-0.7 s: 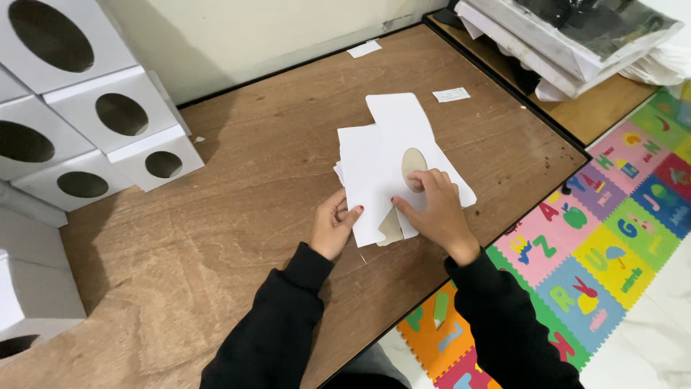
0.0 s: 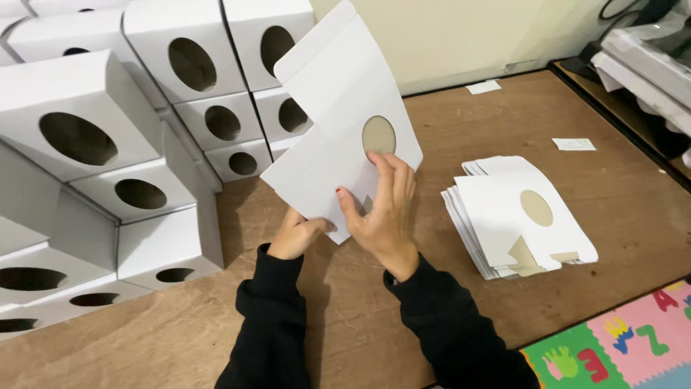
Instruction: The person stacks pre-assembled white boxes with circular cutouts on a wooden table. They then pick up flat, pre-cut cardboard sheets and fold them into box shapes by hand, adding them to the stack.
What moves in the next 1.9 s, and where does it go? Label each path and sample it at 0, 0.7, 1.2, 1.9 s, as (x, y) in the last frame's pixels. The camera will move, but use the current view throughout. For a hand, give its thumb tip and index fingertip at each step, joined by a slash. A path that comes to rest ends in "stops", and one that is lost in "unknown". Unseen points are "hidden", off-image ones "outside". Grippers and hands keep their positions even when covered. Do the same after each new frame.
white cardboard box blank with oval cutout: (343, 132) (323, 172) (334, 181) (344, 174)
left hand: (333, 234)/(328, 191) (266, 180)/(307, 166) (317, 203)/(303, 186) (312, 201)/(303, 214)
right hand: (341, 194)/(371, 160) (315, 223)/(321, 184) (361, 211)/(351, 184) (407, 145)/(395, 159)

